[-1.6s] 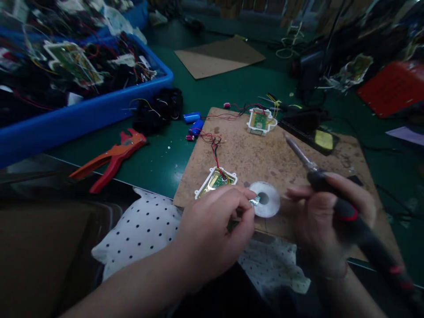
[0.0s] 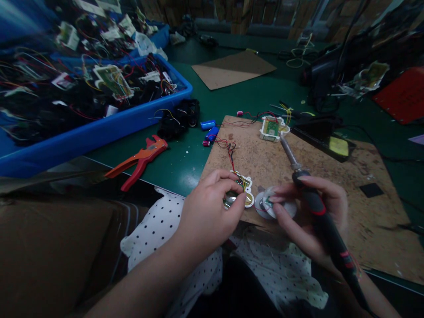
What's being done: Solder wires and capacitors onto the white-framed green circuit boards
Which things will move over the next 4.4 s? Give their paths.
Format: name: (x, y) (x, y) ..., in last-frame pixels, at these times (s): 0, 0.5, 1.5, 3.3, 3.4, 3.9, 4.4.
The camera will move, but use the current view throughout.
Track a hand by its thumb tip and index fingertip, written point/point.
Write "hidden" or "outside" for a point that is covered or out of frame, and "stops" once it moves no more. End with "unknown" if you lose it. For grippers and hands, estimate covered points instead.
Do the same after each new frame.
black and red soldering iron: (317, 208) (317, 208) (316, 208) (385, 182) (391, 180) (373, 202) (362, 207)
white-framed green circuit board with wires: (239, 191) (237, 190) (234, 184) (230, 184) stops
left hand: (241, 194)/(244, 195) (234, 193)/(239, 198) (253, 200)/(253, 198) (263, 208)/(266, 213) stops
right hand: (276, 211)/(303, 179) (276, 213)/(302, 180) (276, 212)/(300, 179) outside/(395, 175) outside/(397, 175) (388, 184)/(380, 199) (353, 187)/(355, 204)

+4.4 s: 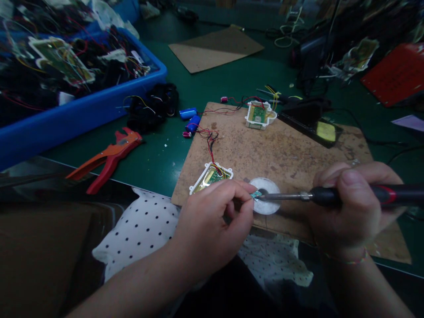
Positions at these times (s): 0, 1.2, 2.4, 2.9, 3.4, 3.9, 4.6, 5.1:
black and red soldering iron: (348, 197) (344, 197) (344, 197) (344, 197) (349, 197) (362, 193) (299, 183) (295, 183)
white solder wire spool: (265, 196) (265, 196) (265, 196) (265, 196) (265, 196) (265, 196) (265, 196) (257, 197)
left hand: (244, 203)/(248, 208) (246, 202)/(249, 208) (244, 203)/(247, 209) (245, 201)/(249, 209) (244, 203)/(250, 208) (246, 201)/(250, 210) (246, 203)/(250, 209) (213, 188)/(217, 188)
right hand: (339, 175)/(341, 194) (333, 177)/(337, 194) (334, 175)/(338, 195) (333, 177)/(340, 197) (342, 177)/(347, 195) (317, 176)/(331, 154) (262, 199)/(282, 156) (259, 201)/(283, 154)

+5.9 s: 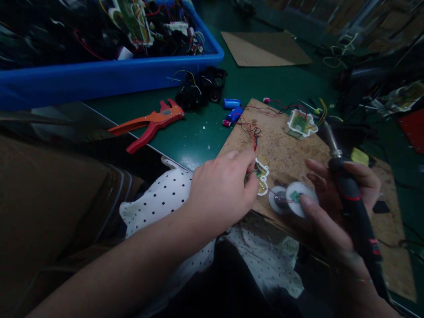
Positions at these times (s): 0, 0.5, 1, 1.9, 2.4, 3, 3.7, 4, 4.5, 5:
black and red soldering iron: (348, 194) (350, 196) (351, 197) (354, 198) (357, 199) (361, 201) outside (409, 220) (398, 219) (395, 218)
white solder wire spool: (295, 200) (297, 200) (299, 200) (307, 200) stops
white-framed green circuit board with wires: (255, 177) (254, 175) (254, 173) (254, 168) stops
left hand: (250, 174)/(250, 174) (261, 180)/(266, 180) (282, 183)/(282, 185) (290, 196)/(290, 196) (293, 201)/(293, 204) (291, 201)/(291, 206) (288, 202)/(290, 207) stops

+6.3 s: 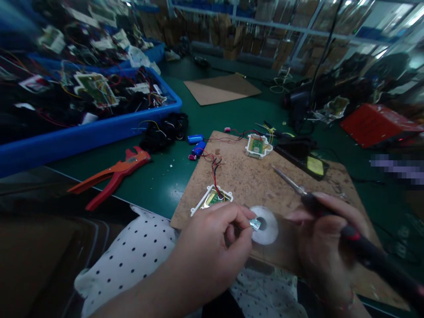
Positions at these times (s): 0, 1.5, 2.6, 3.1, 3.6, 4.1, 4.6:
black and red soldering iron: (344, 230) (298, 221) (295, 219) (300, 222) (347, 224) (330, 234) (325, 234)
left hand: (242, 232)/(248, 239) (237, 215)/(245, 210) (248, 228)/(249, 234) (247, 229)/(246, 236) (245, 229)/(244, 238) stops
right hand: (313, 213)/(312, 199) (261, 225)/(280, 190) (261, 226)/(280, 191) (262, 226)/(285, 192) (408, 232)/(335, 203) (333, 217)/(324, 232) (321, 216)/(319, 232)

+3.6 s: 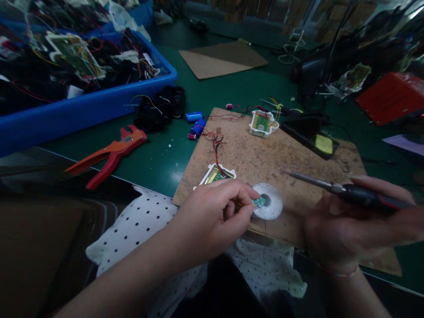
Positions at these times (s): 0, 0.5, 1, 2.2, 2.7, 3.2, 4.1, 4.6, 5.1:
black and red soldering iron: (364, 198) (342, 208) (336, 208) (346, 210) (361, 210) outside (419, 110) (393, 114) (393, 114)
white-framed green circuit board with wires: (216, 178) (216, 178) (216, 178) (216, 178) (216, 178) (216, 178) (216, 178) (226, 178) (228, 170)
tiny green circuit board: (260, 202) (258, 202) (258, 201) (257, 202) (259, 200) (259, 202) (255, 176) (238, 166) (249, 133)
black square pad: (352, 187) (352, 187) (352, 187) (352, 187) (352, 187) (352, 187) (365, 190) (345, 162) (266, 129)
left hand: (248, 206)/(246, 215) (247, 208)/(246, 215) (247, 208)/(248, 216) (246, 208)/(246, 216) (248, 208)/(246, 216) (246, 209)/(247, 219) (250, 207)/(247, 195) (250, 187)/(244, 184) (248, 137)/(244, 147)
right hand: outside/(350, 176) (346, 191)/(334, 207) (332, 191)/(328, 208) (353, 198)/(348, 209) (374, 197)/(361, 211) outside/(412, 105) (366, 199)/(352, 183) (348, 174)/(339, 157) (275, 124)/(257, 121)

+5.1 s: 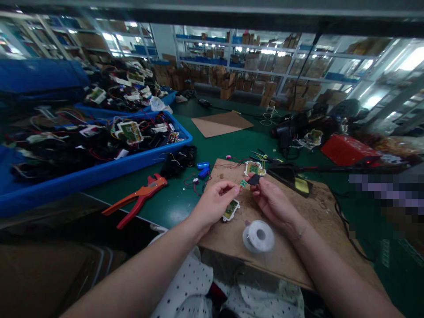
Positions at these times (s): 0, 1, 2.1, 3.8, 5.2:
white-framed green circuit board with wires: (230, 209) (231, 219) (235, 206) (302, 199) (277, 218)
tiny green circuit board: (243, 184) (240, 192) (241, 187) hidden (277, 236)
black square pad: (254, 180) (243, 189) (238, 203) (291, 200) hidden
left hand: (243, 187)/(241, 193) (245, 196)/(240, 196) (250, 216)/(237, 193) (275, 189)/(281, 188) (199, 176)/(203, 170)
right hand: (259, 178)/(248, 174) (250, 188)/(242, 185) (244, 208)/(236, 200) (298, 231)/(293, 213) (282, 243)/(283, 227)

